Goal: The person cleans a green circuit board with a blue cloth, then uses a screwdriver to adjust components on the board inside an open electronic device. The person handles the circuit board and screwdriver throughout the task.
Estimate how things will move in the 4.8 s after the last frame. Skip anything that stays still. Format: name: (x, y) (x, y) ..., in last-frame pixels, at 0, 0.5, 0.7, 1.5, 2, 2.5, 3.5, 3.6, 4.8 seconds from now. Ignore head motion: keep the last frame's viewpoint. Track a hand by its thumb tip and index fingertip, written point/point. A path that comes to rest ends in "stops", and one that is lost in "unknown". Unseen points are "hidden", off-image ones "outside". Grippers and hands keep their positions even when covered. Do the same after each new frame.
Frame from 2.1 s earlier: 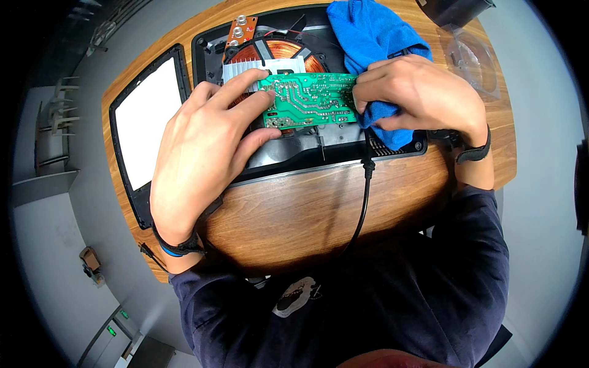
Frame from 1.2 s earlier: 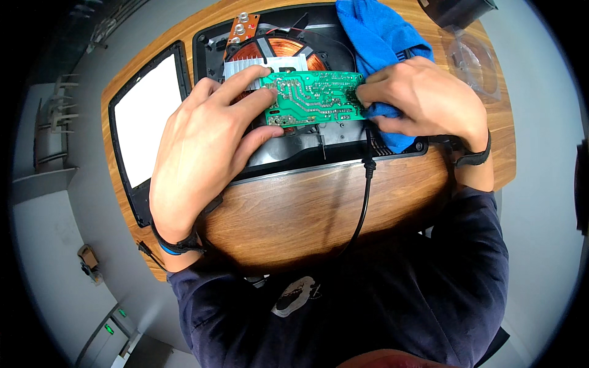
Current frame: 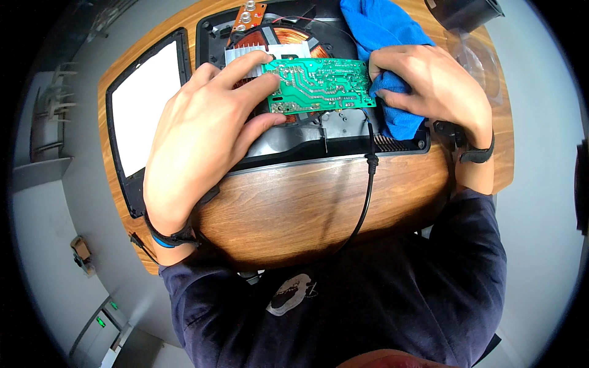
green circuit board with heatsink: (319, 85) (317, 86) (317, 85) (316, 86) (317, 87) (299, 95) (279, 107) (279, 108) (286, 93)
blue cloth: (387, 44) (381, 53) (379, 53) (375, 48) (376, 47) (347, 53) (322, 55) (323, 56) (327, 47)
left hand: (267, 118)/(263, 85) (268, 118)/(265, 87) (268, 118)/(267, 85) (272, 120)/(270, 86) (281, 120)/(276, 88) (290, 116)/(282, 72) (274, 119)/(260, 85) stops
right hand: (388, 90)/(375, 68) (375, 69)/(368, 48) (373, 70)/(364, 48) (373, 82)/(365, 64) (382, 84)/(374, 65) (331, 76)/(316, 50) (311, 106)/(290, 85) (313, 108)/(290, 87) (324, 112)/(305, 90)

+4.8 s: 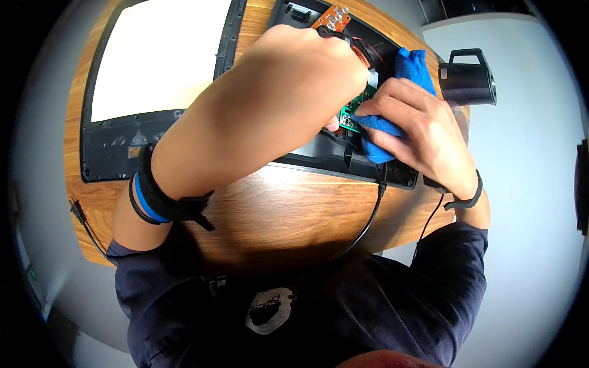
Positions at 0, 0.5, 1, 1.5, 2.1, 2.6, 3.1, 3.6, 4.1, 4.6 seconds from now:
green circuit board with heatsink: (355, 108) (350, 115) (364, 108) (366, 109) (352, 115) (362, 106) (364, 109) (358, 111) (358, 111) (367, 109)
blue cloth: (405, 92) (401, 94) (410, 95) (411, 94) (386, 107) (408, 93) (407, 94) (392, 106) (394, 108) (409, 109)
right hand: (372, 137)/(368, 112) (366, 134)/(362, 112) (386, 144)/(385, 123) (394, 147)/(394, 128) (369, 114)/(370, 94) (382, 141)/(381, 121) (392, 135)/(394, 113) (379, 121)/(379, 99) (383, 126)/(378, 107) (399, 129)/(399, 108)

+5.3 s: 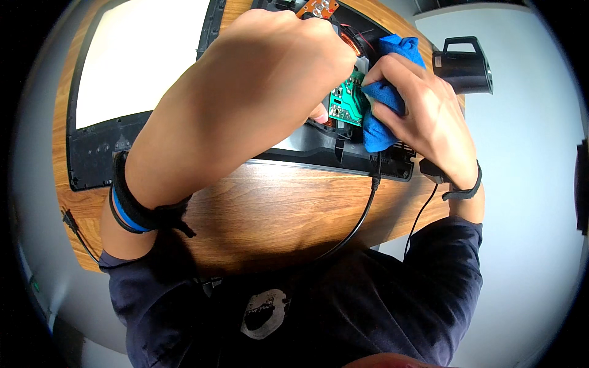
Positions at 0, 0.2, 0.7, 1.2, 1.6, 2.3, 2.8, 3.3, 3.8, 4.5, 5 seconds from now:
green circuit board with heatsink: (352, 99) (353, 99) (351, 98) (348, 102) (354, 100) (360, 99) (361, 100) (362, 100) stops
blue cloth: (388, 92) (389, 94) (389, 91) (383, 93) (397, 92) (405, 88) (407, 89) (410, 91) (411, 93) stops
left hand: (309, 109)/(319, 78) (310, 109)/(321, 76) (310, 109)/(323, 72) (310, 109)/(327, 69) (311, 107)/(324, 70) (304, 107)/(314, 78) (305, 106)/(311, 77) (305, 107)/(310, 76) (317, 113)/(322, 75) (313, 114)/(322, 71) (314, 114)/(329, 68)
right hand: (376, 104)/(377, 79) (372, 104)/(378, 85) (374, 101)/(372, 71) (366, 99)/(371, 82) (377, 123)/(384, 108) (393, 124)/(396, 109) (395, 129)/(395, 110) (397, 130)/(400, 115) (394, 144)/(398, 128) (397, 146)/(402, 129) (402, 136)/(409, 121)

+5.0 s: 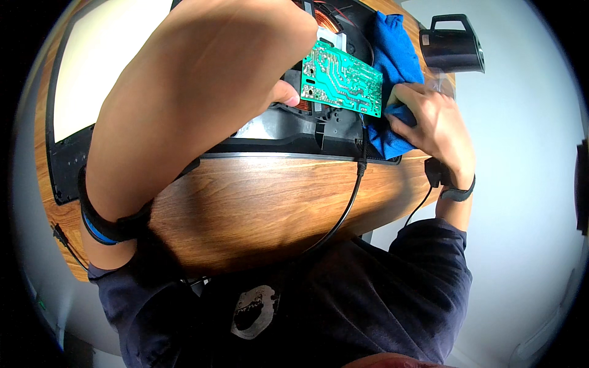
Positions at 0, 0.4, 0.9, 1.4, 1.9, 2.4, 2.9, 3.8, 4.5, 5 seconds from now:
blue cloth: (397, 75) (397, 78) (397, 75) (392, 74) (393, 73) (393, 71) (386, 65) (380, 65) stops
left hand: (283, 98)/(297, 46) (275, 91)/(291, 46) (276, 90)/(272, 60) (277, 89)/(270, 59) (274, 89)/(271, 61) (277, 92)/(275, 59) (279, 94)/(281, 57) (285, 98)/(291, 58) (285, 95)/(290, 57) (277, 93)/(279, 59)
right hand: (388, 117)/(396, 100) (388, 117)/(397, 101) (384, 111)/(396, 96) (385, 76)/(388, 65) (390, 76)/(387, 66) (388, 70)/(386, 62) (372, 63)/(374, 48) (366, 68)/(362, 50) (357, 63)/(349, 45) (358, 58)/(354, 40)

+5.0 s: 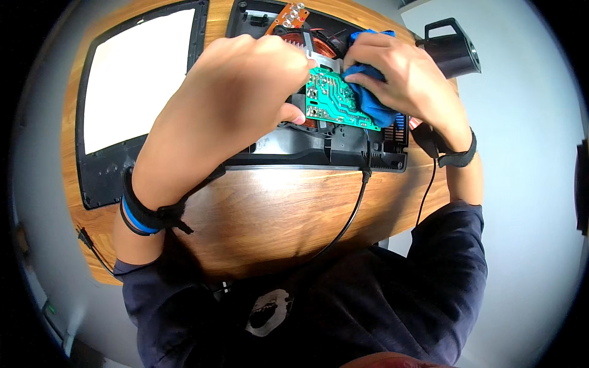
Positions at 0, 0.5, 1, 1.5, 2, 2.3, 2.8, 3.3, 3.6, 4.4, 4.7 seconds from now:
green circuit board with heatsink: (339, 98) (344, 100) (340, 103) (330, 104) (339, 99) (354, 104) (360, 106) (382, 102) stops
blue cloth: (372, 81) (396, 90) (395, 95) stops
stars-and-stripes screwdriver: (414, 122) (414, 122) (431, 125) (443, 127) (468, 108) (435, 90) (435, 92) (437, 93) (437, 89) (442, 85) (436, 84)
left hand: (287, 114)/(286, 85) (283, 115)/(281, 89) (298, 125)/(326, 66) (282, 119)/(323, 66) (282, 113)/(330, 34) (288, 115)/(355, 34) (299, 117)/(369, 46) (335, 125)/(400, 33) (336, 128)/(389, 23) (337, 134)/(388, 27) (336, 131)/(384, 24)
right hand: (355, 77)/(350, 62) (411, 91)/(415, 73) (416, 143)/(418, 115) (434, 130)/(439, 110) (467, 119)/(473, 105) (429, 106)/(442, 86) (435, 107)/(443, 86) (436, 109)/(444, 89) (437, 105)/(444, 85) (459, 100)/(462, 79) (445, 110)/(456, 90)

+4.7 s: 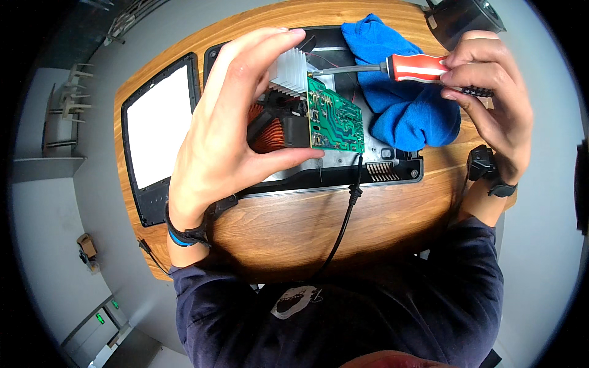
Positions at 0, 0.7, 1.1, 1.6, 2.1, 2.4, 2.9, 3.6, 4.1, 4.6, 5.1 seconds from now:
green circuit board with heatsink: (331, 116) (333, 118) (332, 120) (330, 118) (328, 118) (329, 118) (331, 120) (334, 127) stops
left hand: (306, 155)/(292, 33) (306, 158)/(290, 34) (304, 159)/(305, 39) (309, 157)/(286, 29) (305, 157)/(292, 38) (303, 157)/(293, 40) (309, 166)/(275, 29) (314, 175)/(296, 33) (314, 173)/(299, 38) (307, 171)/(304, 49) (314, 169)/(308, 47)
right hand: (450, 96)/(450, 64) (459, 70)/(449, 54) (457, 90)/(456, 62) (455, 68)/(443, 30) (442, 71)/(442, 56) (438, 84)/(442, 51) (442, 88)/(439, 49) (475, 65)/(465, 54) (474, 72)/(462, 55) (475, 74)/(462, 57) (450, 90)/(450, 58)

